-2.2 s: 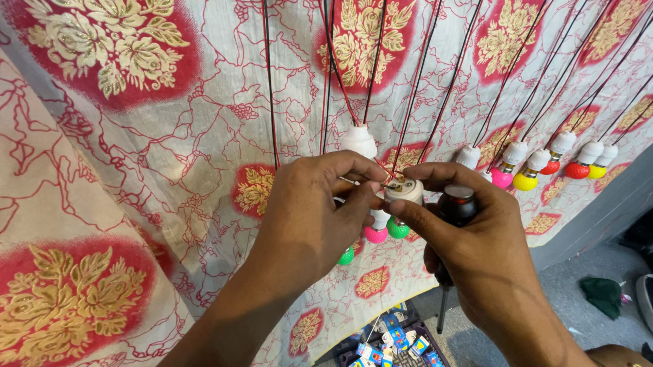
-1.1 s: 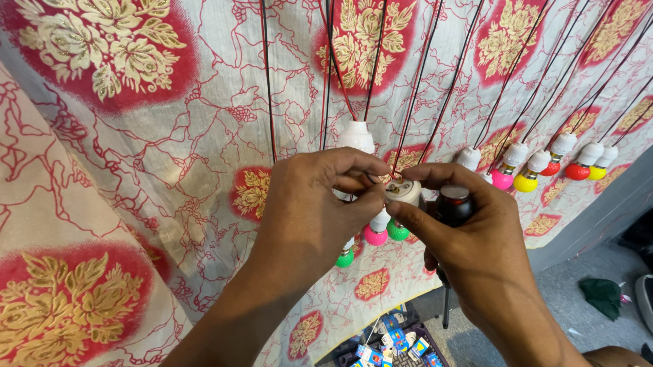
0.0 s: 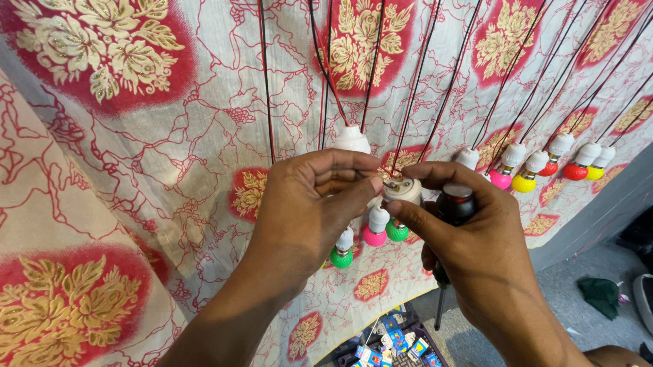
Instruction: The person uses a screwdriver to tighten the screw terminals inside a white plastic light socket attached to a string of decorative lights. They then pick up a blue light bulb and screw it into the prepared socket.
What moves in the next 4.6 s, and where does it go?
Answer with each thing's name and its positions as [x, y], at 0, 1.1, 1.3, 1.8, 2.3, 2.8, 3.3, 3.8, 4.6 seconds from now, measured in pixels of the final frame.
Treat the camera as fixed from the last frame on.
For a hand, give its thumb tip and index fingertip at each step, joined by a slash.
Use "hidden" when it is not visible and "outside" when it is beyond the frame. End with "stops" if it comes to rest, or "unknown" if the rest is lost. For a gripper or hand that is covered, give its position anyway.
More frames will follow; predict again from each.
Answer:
black and red screwdriver: [445, 265] [447, 266] [448, 265] [445, 266] [447, 266] [449, 269] [443, 268] [426, 264] [401, 257]
white plastic socket body: [402, 193] [402, 193] [403, 191] [398, 192] [399, 193] [403, 194] [399, 193] [381, 191] [363, 189]
left hand: [377, 182]/[380, 171] [385, 184]/[387, 171] [378, 191]/[380, 177] [375, 194]/[377, 177] [376, 197]/[378, 179] [386, 188]/[389, 181] [379, 188]/[382, 182] [367, 184]/[368, 179] [345, 190]/[348, 178]
right hand: [394, 204]/[402, 179] [394, 210]/[404, 183] [389, 200]/[400, 172] [392, 207]/[400, 180] [389, 209]/[400, 182] [393, 209]/[403, 181] [396, 199]/[403, 179] [378, 201]/[387, 180] [356, 204]/[373, 181]

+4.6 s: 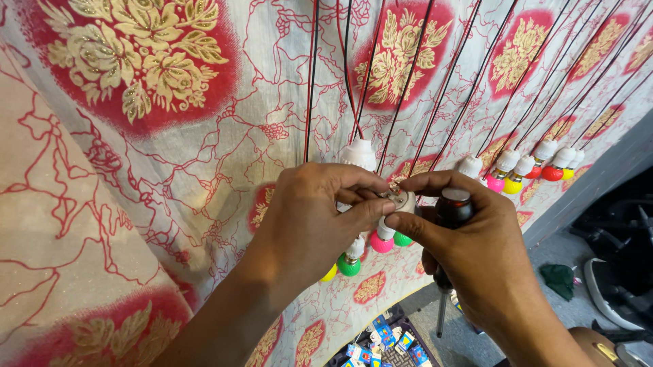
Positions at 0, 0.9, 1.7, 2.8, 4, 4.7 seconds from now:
black and red screwdriver: [444, 271] [435, 280] [424, 267] [426, 267] [422, 273] [422, 279]
white plastic socket body: [401, 203] [398, 210] [399, 193] [397, 202] [396, 207] [393, 216]
left hand: [386, 205]/[385, 192] [381, 198]/[386, 200] [386, 180]/[374, 184] [385, 193]/[383, 184] [388, 200]/[389, 187] [382, 206]/[386, 175]
right hand: [393, 218]/[406, 193] [398, 211]/[406, 194] [390, 202]/[404, 170] [390, 197]/[405, 177] [403, 200]/[418, 190] [404, 202]/[405, 199]

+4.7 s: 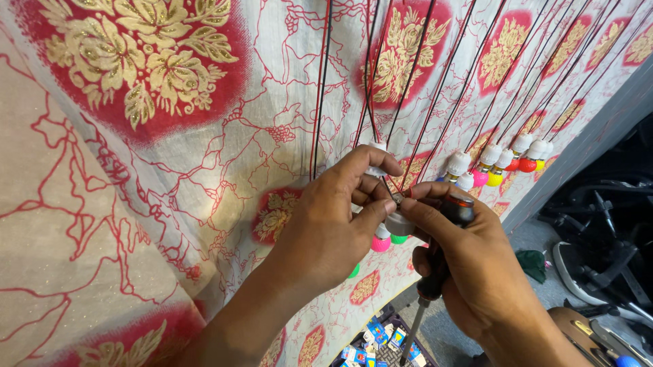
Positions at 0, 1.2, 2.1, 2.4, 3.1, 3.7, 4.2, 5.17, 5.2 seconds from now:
black and red screwdriver: [434, 277] [435, 283] [441, 283] [448, 282] [458, 274] [476, 263] [475, 267] [489, 267] [488, 267]
white plastic socket body: [401, 217] [401, 219] [400, 218] [415, 219] [421, 209] [439, 195] [434, 197] [457, 189] [456, 189]
white plastic socket cap: [377, 158] [377, 158] [362, 184] [369, 189] [377, 181] [390, 172] [409, 173] [444, 183] [444, 183]
left hand: [391, 208]/[393, 177] [396, 204]/[392, 187] [390, 204]/[359, 142] [406, 211]/[386, 173] [411, 195]/[397, 175] [424, 176]/[410, 168] [408, 160]/[408, 162] [454, 201]/[442, 175] [453, 202]/[442, 176]
right hand: [411, 203]/[410, 200] [415, 202]/[412, 200] [389, 221]/[399, 201] [396, 226]/[404, 208] [413, 221]/[413, 202] [436, 201]/[433, 183] [453, 203]/[427, 188] [464, 199]/[438, 182] [463, 200]/[437, 182]

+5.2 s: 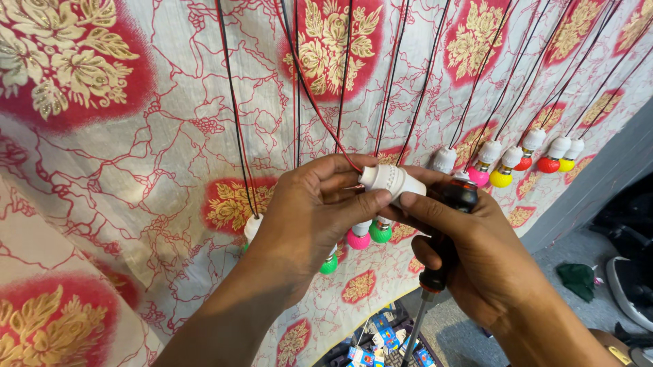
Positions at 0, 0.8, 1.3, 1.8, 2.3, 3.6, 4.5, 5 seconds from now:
black and red screwdriver: [436, 271] [433, 278] [432, 283] [428, 283] [422, 284] [374, 289] [369, 284] [370, 277]
white plastic socket body: [409, 188] [405, 198] [395, 201] [395, 194] [389, 191] [337, 224] [342, 217] [349, 205]
white plastic socket cap: [381, 179] [380, 184] [367, 184] [358, 181] [331, 167] [266, 198] [265, 196] [274, 170]
left hand: [386, 199]/[387, 173] [393, 201]/[391, 180] [381, 198]/[377, 183] [371, 195]/[367, 174] [339, 173]/[334, 139] [328, 208]/[328, 199] [320, 220]/[328, 174] [327, 179]/[331, 170]
right hand: [409, 198]/[396, 179] [415, 183]/[404, 204] [403, 198]/[387, 204] [403, 202]/[394, 191] [408, 200]/[402, 186] [341, 210]/[339, 208] [355, 204]/[357, 198] [365, 195]/[363, 188]

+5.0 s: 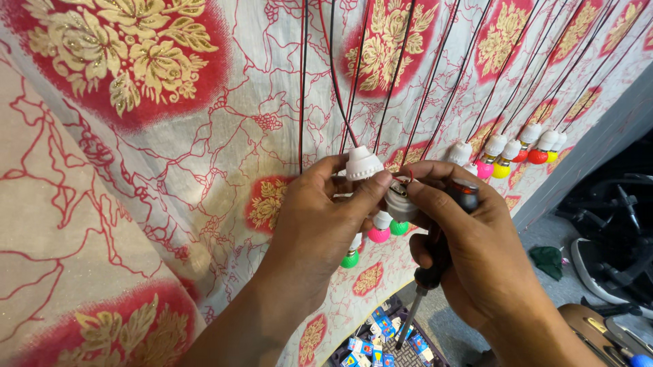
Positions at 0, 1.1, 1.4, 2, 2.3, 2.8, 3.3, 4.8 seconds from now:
black and red screwdriver: [431, 269] [415, 269] [413, 265] [413, 262] [412, 264] [402, 265] [405, 266] [408, 273]
white plastic socket body: [401, 200] [387, 201] [384, 198] [387, 194] [384, 197] [376, 198] [382, 200] [377, 219]
white plastic socket cap: [363, 165] [342, 166] [344, 155] stops
left hand: [389, 174]/[380, 166] [373, 173]/[354, 163] [370, 177]/[351, 189] [389, 184]/[377, 176] [376, 185]/[375, 181] [358, 188]/[362, 179] [371, 187]/[372, 182] [397, 236]/[388, 188]
right hand: [420, 190]/[413, 183] [415, 188]/[405, 181] [405, 191]/[401, 183] [400, 189]/[394, 180] [390, 190]/[385, 178] [374, 202]/[375, 183] [397, 187]/[393, 178] [399, 194]/[395, 194]

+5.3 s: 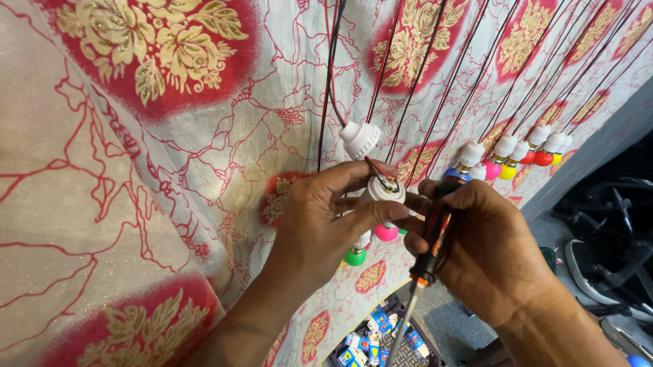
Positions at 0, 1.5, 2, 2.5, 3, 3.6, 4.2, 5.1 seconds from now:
black and red screwdriver: [426, 263] [527, 134] [531, 126] [503, 121] [489, 115] [494, 115] [516, 118] [509, 125]
white plastic socket body: [383, 197] [359, 202] [362, 195] [362, 187] [358, 183] [360, 185] [361, 181] [362, 188]
left hand: [400, 207]/[396, 178] [380, 220]/[375, 193] [385, 212]/[373, 187] [388, 199]/[374, 180] [383, 197]/[373, 177] [382, 198]/[371, 182] [381, 192]/[373, 178] [383, 202]/[377, 180]
right hand: [449, 196]/[426, 191] [619, 86]/[640, 68] [611, 81]/[636, 68] [561, 107]/[618, 18] [511, 87]/[575, 15] [527, 94]/[598, 14] [562, 85]/[642, 10] [556, 98]/[630, 22]

